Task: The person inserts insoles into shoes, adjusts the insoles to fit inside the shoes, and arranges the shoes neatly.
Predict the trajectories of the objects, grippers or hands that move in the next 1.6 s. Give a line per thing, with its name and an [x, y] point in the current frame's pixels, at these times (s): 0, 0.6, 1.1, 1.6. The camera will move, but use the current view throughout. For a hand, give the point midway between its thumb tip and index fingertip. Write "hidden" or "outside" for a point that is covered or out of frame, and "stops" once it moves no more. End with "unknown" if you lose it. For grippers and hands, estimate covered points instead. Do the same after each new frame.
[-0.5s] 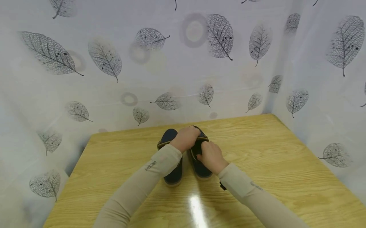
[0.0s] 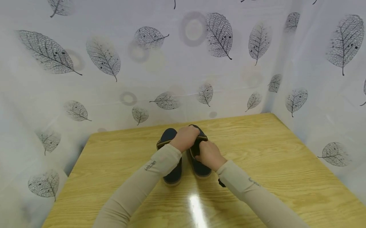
left hand: [196, 138] [196, 138] [196, 139] [175, 133]
right hand: [198, 156] [203, 157] [204, 158] [211, 145]

